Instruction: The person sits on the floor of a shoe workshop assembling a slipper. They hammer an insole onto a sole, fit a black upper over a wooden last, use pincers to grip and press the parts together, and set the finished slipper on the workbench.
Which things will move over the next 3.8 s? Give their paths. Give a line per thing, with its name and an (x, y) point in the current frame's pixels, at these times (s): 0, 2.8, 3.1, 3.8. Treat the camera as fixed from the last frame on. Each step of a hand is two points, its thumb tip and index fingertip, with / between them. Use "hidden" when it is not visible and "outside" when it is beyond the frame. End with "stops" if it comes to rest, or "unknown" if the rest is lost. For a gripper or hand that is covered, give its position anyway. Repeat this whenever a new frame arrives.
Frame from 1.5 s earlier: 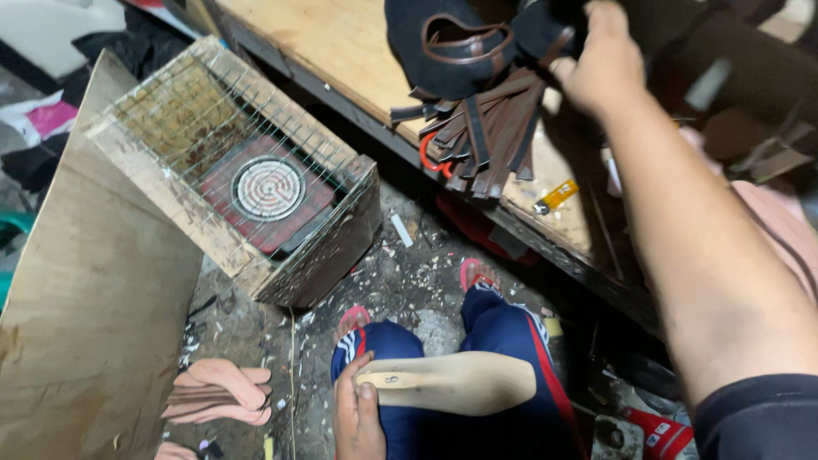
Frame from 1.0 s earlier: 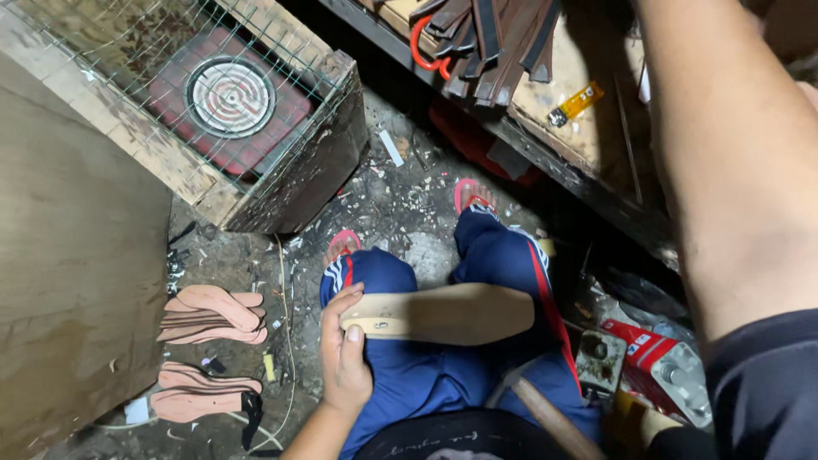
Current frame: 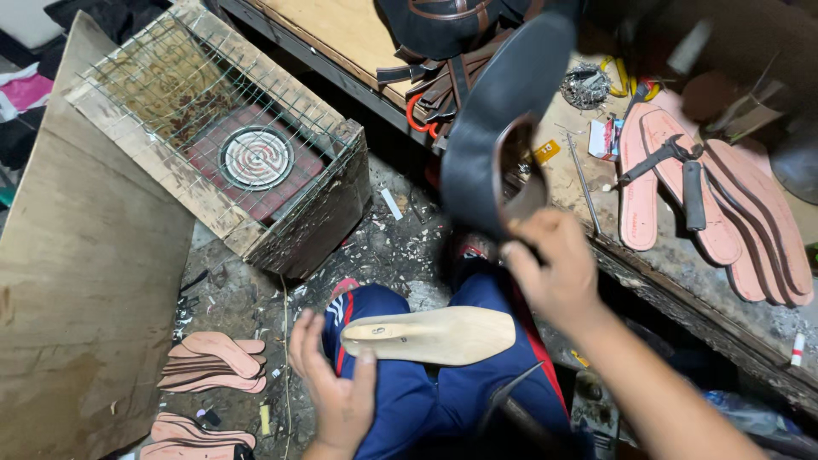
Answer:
black leather upper with brown trim: (501, 128) (229, 158) (233, 155) (150, 239)
left hand: (364, 351)/(316, 321) (211, 182)/(212, 182) (204, 179)/(212, 176) (144, 267)/(159, 261)

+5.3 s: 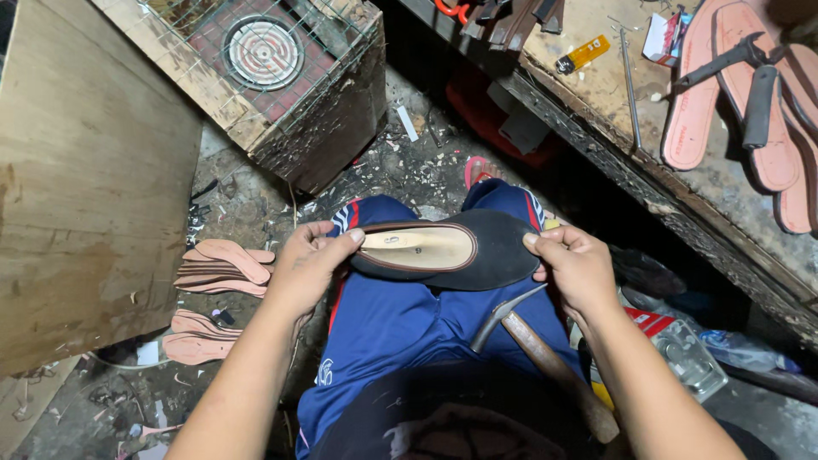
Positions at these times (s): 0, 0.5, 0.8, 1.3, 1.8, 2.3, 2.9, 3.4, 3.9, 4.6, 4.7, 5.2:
wooden shoe last: (428, 248) (429, 251) (469, 249) (472, 247) (470, 247) (471, 247) (500, 312) (456, 314) (409, 246) (374, 235) (378, 242) (398, 253)
black leather upper with brown trim: (454, 250) (455, 252) (485, 250) (485, 252) (483, 253) (485, 254) (515, 275) (461, 278) (409, 234) (378, 239) (382, 244) (393, 237)
left hand: (355, 235)/(334, 223) (349, 238)/(358, 231) (385, 238)/(392, 229) (391, 230)/(401, 229) (388, 233)/(398, 228) (386, 234)/(398, 234) (466, 311)/(494, 285) (478, 196)/(465, 184) (384, 136)/(389, 147) (339, 160)/(352, 163) (342, 162)/(351, 165) (363, 158)/(371, 164)
right hand: (531, 238)/(535, 241) (535, 244)/(541, 246) (572, 241)/(578, 241) (571, 246)/(577, 245) (571, 245)/(577, 245) (577, 244)/(582, 246) (565, 159)/(564, 158) (472, 159)/(470, 148) (450, 183)/(438, 170) (441, 272)/(425, 285) (439, 270)/(423, 280) (447, 271)/(440, 280)

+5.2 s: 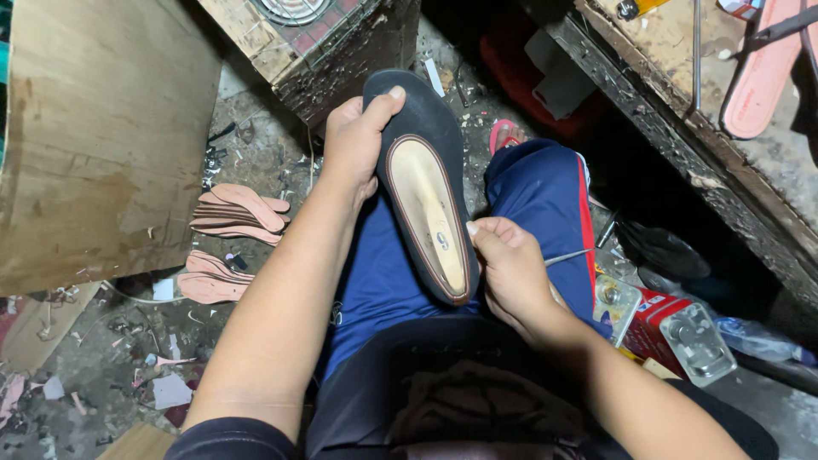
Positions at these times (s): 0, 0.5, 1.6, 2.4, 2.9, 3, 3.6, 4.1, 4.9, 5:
wooden shoe last: (422, 204) (411, 166) (393, 177) (384, 182) (399, 141) (432, 155) (464, 225) (474, 237) (480, 238) (474, 219)
black leather upper with brown trim: (421, 185) (407, 163) (400, 168) (389, 165) (402, 158) (432, 160) (469, 225) (480, 234) (485, 234) (480, 220)
left hand: (396, 95)/(404, 104) (339, 108)/(351, 113) (327, 123)/(355, 118) (305, 116)/(324, 108) (428, 146)/(392, 122) (462, 178)/(422, 131) (484, 206)/(475, 176) (497, 221)/(490, 184) (504, 222)/(518, 187) (494, 197)/(507, 159)
right hand: (472, 226)/(464, 234) (496, 208)/(498, 185) (491, 209)/(473, 202) (481, 226)/(472, 218) (455, 217)/(456, 141) (478, 217)/(484, 137) (513, 194)/(521, 138) (539, 179)/(519, 179) (543, 174)/(542, 162) (558, 177)/(554, 151)

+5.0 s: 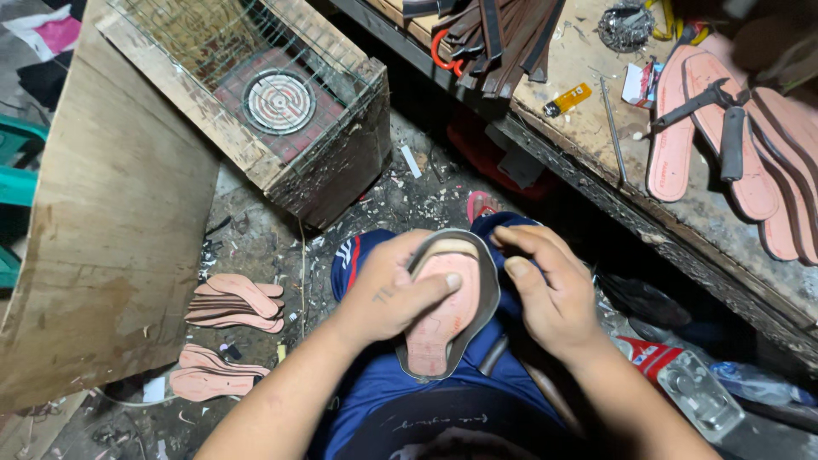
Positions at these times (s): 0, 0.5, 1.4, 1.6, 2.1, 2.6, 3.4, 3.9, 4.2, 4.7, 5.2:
wooden shoe last: (442, 304) (371, 257) (398, 282) (413, 300) (426, 313) (402, 278) (359, 247) (343, 252) (329, 272) (340, 268) (362, 263)
black leather upper with brown trim: (447, 304) (371, 257) (427, 297) (437, 313) (442, 326) (412, 265) (357, 227) (338, 236) (328, 263) (334, 256) (360, 253)
metal pincers with dark handles: (716, 112) (719, 112) (529, 356) (540, 365) (559, 392) (458, 280) (385, 231) (359, 250) (349, 288) (413, 275) (721, 153)
left hand: (456, 284)/(465, 249) (372, 251)/(363, 212) (451, 306)/(450, 263) (473, 337)/(486, 304) (495, 374)/(515, 331) (422, 281)/(412, 227) (338, 205)/(346, 182) (314, 227)/(322, 201) (311, 253)/(315, 231) (304, 244)/(304, 216) (333, 247)/(323, 206)
right hand: (510, 260)/(503, 238) (720, 149)/(755, 142) (540, 400)/(497, 353) (546, 413)/(516, 369) (553, 431)/(533, 396) (445, 305)/(468, 291) (385, 249)/(402, 229) (386, 288)/(395, 265) (382, 326)/(386, 289) (426, 299)/(426, 257) (697, 176)/(746, 157)

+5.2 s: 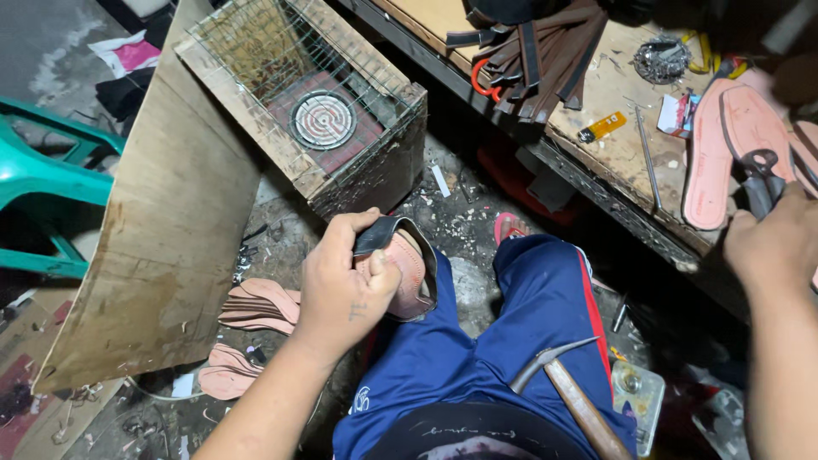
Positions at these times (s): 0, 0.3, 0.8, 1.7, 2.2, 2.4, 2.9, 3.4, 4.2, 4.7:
wooden shoe last: (403, 271) (425, 267) (490, 347) (490, 343) (493, 314) (515, 315) (497, 340) (490, 346) (482, 363) (513, 343)
black leather upper with brown trim: (401, 262) (426, 258) (497, 350) (495, 347) (499, 315) (520, 316) (480, 305) (488, 314) (482, 331) (499, 316)
metal pincers with dark handles: (763, 185) (757, 203) stops
hammer with wooden handle: (575, 402) (575, 402) (707, 367) (638, 335) (586, 412) (585, 422) stops
left hand: (376, 254)/(370, 216) (431, 269)/(416, 228) (533, 313)/(528, 312) (532, 310)/(534, 309) (506, 266)/(515, 251) (506, 252)/(527, 230) (473, 273)/(481, 263) (454, 283)/(471, 271) (445, 289)/(486, 287) (527, 298)/(522, 255)
right hand: (737, 207)/(790, 190) (607, 347)/(627, 350) (631, 398)/(633, 380) (591, 352)/(603, 349) (573, 405)/(581, 389) (557, 353)/(543, 324) (507, 380)/(514, 364) (532, 282)/(529, 274) (521, 286)/(499, 283) (565, 271)/(559, 248)

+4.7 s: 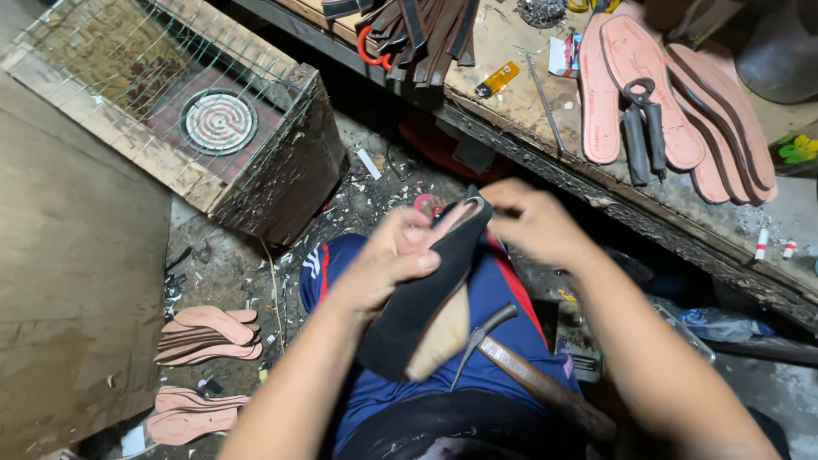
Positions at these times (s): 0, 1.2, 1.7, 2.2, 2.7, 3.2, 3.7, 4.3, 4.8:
wooden shoe last: (437, 313) (389, 272) (387, 277) (402, 269) (401, 255) (372, 258) (375, 264) (406, 255) (466, 306)
black leather upper with brown trim: (424, 287) (414, 291) (412, 299) (405, 260) (401, 252) (409, 264) (412, 280) (406, 255) (439, 288)
metal pincers with dark handles: (642, 126) (499, 312) (489, 310) (458, 245) (450, 224) (465, 277) (477, 298) (516, 364) (517, 296)
left hand: (438, 264)/(435, 221) (456, 299)/(458, 267) (456, 308)/(460, 274) (394, 229)/(413, 227) (411, 239)/(415, 215) (437, 284)/(431, 232) (442, 298)/(454, 245) (429, 259)/(427, 221) (409, 244)/(439, 225)
right hand: (482, 228)/(474, 206) (512, 339)/(493, 297) (492, 332)/(496, 302) (454, 262)/(472, 243) (452, 241)/(464, 226) (467, 296)/(484, 277) (485, 318)/(490, 296) (514, 384)/(515, 365) (483, 314)/(484, 286)

